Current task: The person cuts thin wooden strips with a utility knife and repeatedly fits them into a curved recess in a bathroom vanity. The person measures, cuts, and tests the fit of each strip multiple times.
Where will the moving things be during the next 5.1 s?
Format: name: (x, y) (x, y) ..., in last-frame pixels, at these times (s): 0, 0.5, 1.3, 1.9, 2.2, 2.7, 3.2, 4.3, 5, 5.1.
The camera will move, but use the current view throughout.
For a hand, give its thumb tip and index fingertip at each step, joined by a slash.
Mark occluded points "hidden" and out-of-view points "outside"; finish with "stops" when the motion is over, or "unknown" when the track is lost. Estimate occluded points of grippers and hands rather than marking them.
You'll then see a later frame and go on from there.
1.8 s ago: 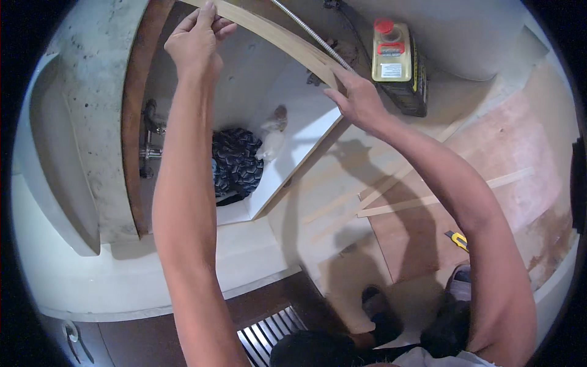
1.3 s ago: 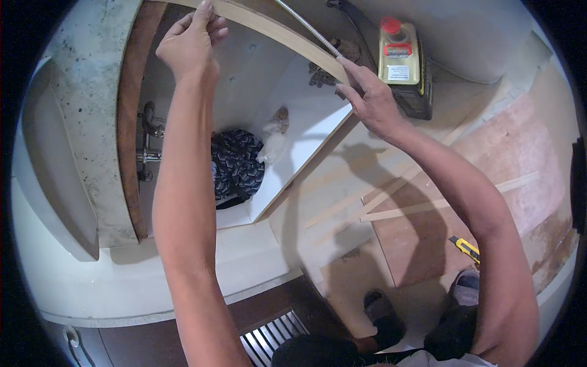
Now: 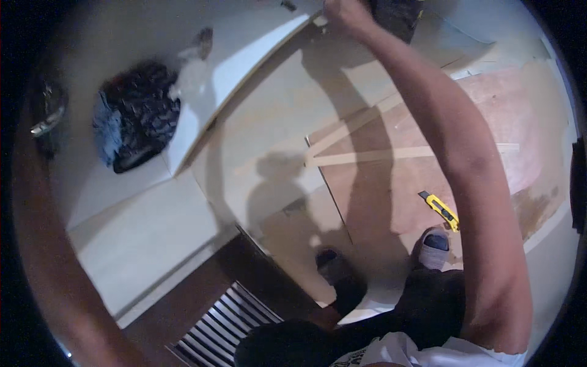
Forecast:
shorter thin wooden strip: hidden hidden hidden (391, 99) (389, 126) (381, 150) (365, 154) (486, 256) (403, 190) (398, 190)
long thin wooden strip: (367, 117) (367, 117) (367, 117) (367, 117) (374, 105) (381, 48) (425, 185) (451, 164) (438, 166) (438, 166)
right hand: outside outside outside (475, 152)/(472, 142) (466, 157)/(467, 143) (459, 144)/(450, 133) (429, 170)/(428, 159) unknown

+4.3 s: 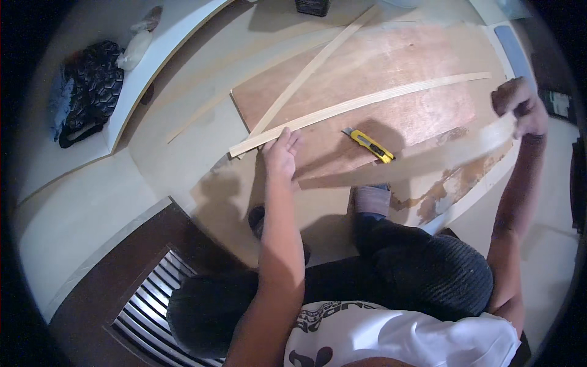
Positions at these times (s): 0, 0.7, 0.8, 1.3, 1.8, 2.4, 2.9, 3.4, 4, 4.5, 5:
shorter thin wooden strip: (422, 163) (322, 140) (317, 141) (309, 106) (307, 105) (301, 106) (302, 113) (295, 116) (295, 117) (297, 116) (304, 113)
long thin wooden strip: (362, 101) (346, 102) (348, 102) (320, 113) (317, 112) (310, 114) (337, 105) (338, 104) (336, 105) (338, 103) (355, 96)
left hand: (286, 129)/(287, 127) (259, 132)/(260, 126) (262, 131)/(261, 127) (253, 134)/(259, 123) (242, 137)/(253, 125) (242, 136)/(251, 124) (234, 142)/(248, 129) (244, 134)/(246, 132) stops
right hand: (517, 138)/(500, 111) (397, 95)/(394, 90) (396, 96)/(394, 92) (392, 95)/(390, 91) (393, 90)/(388, 87) (388, 99)/(379, 94) (389, 96)/(384, 92) (384, 99)/(376, 91) (385, 96)/(377, 84) (387, 94)/(379, 84) (390, 97)/(384, 88)

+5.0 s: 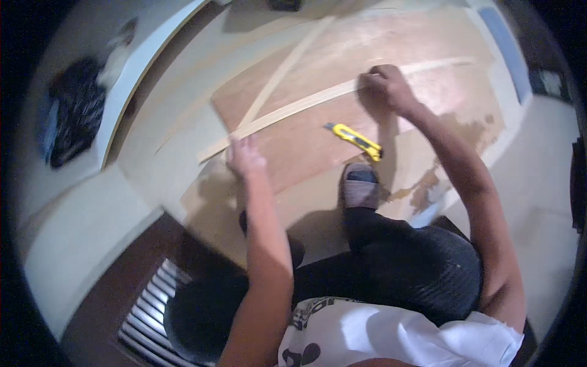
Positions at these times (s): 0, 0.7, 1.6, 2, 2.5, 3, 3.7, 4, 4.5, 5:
shorter thin wooden strip: (289, 110) (297, 109) (290, 118) (288, 118) (288, 116) (311, 113) (297, 81) (194, 60) outside hidden
long thin wooden strip: (339, 90) (350, 90) (347, 101) (337, 103) (337, 100) (368, 94) (363, 90) stops
left hand: (234, 135)/(237, 132) (233, 134)/(237, 131) (240, 134)/(243, 134) (244, 130)/(245, 131) (243, 131)/(246, 132) (242, 140)/(248, 141) (232, 133)/(258, 108) (86, 127)/(103, 106) unknown
right hand: (377, 88)/(370, 79) (379, 89)/(369, 80) (381, 100)/(370, 89) (381, 96)/(374, 87) (380, 91)/(372, 84) (394, 96)/(403, 91) (351, 5)/(347, 9) (318, 23)/(317, 24) (264, 3)/outside outside

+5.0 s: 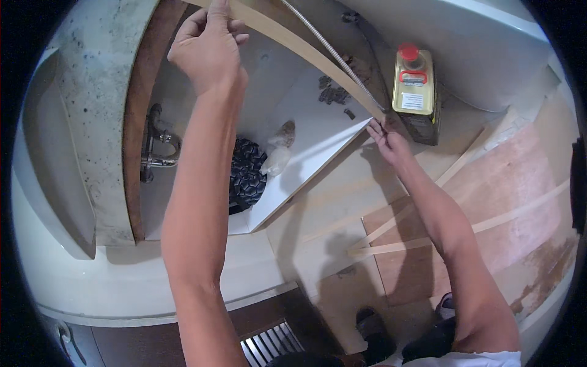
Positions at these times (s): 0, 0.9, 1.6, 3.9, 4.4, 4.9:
shorter thin wooden strip: (298, 46) (298, 45) (300, 44) (315, 54) (290, 43) (405, 158)
left hand: (220, 1)/(219, 7) (218, 3)/(213, 8) (211, 2)/(205, 7) unknown
right hand: (384, 118)/(380, 115) (389, 120)/(388, 116) (388, 117)/(386, 113) (371, 102)/(372, 107) (360, 107)/(367, 97) (430, 181)/(431, 167)

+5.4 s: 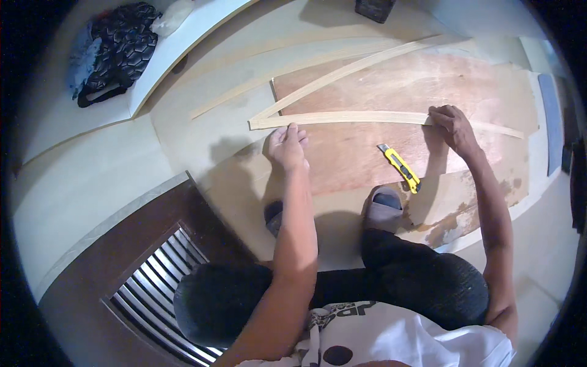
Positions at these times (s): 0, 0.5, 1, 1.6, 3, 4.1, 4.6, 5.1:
shorter thin wooden strip: (347, 117) (348, 116) (350, 116) (350, 115) (347, 116) (331, 127) (322, 128) (340, 127)
long thin wooden strip: (394, 117) (394, 117) (394, 116) (395, 115) (394, 116) (382, 124) (373, 125) (380, 124)
left hand: (293, 125)/(288, 127) (281, 124)/(280, 125) (281, 120)/(284, 121) (282, 119)/(285, 121) (271, 122)/(272, 121) (243, 142)/(253, 136) (248, 138)/(251, 137) (328, 126)/(326, 121)
right hand: (439, 123)/(432, 110) (444, 124)/(439, 112) (451, 124)/(446, 115) (447, 123)/(443, 113) (439, 126)/(436, 115) (421, 135)/(418, 122) stops

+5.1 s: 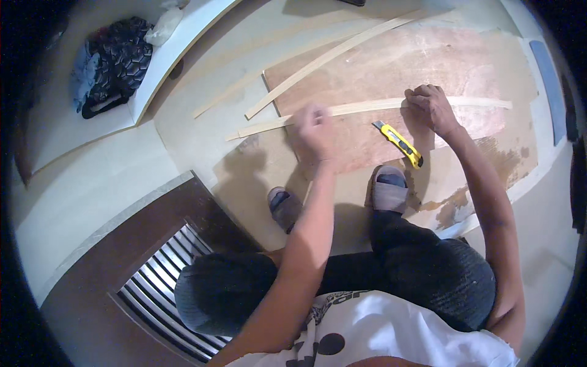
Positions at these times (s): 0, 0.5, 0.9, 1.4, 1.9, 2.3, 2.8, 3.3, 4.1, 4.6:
yellow utility knife: (400, 143) (400, 143) (400, 143) (388, 139) (432, 128) (423, 114) stops
shorter thin wooden strip: (335, 110) (325, 112) (338, 109) (341, 110) (341, 110) (344, 109) (347, 109) stops
long thin wooden strip: (376, 105) (393, 104) (399, 104) (411, 101) stops
left hand: (321, 109)/(319, 105) (384, 118)/(386, 110) (396, 113)/(398, 104) (390, 109)/(399, 99) (396, 108)/(397, 99) (400, 107)/(401, 98) (405, 106)/(400, 97) stops
right hand: (416, 109)/(411, 97) (416, 109)/(411, 99) (415, 110)/(407, 100) (400, 152)/(399, 140) (436, 136)/(436, 136) (428, 123)/(430, 127) (428, 126)/(429, 125) (430, 130)/(430, 124) (426, 122)/(431, 129) (428, 124)/(430, 125)

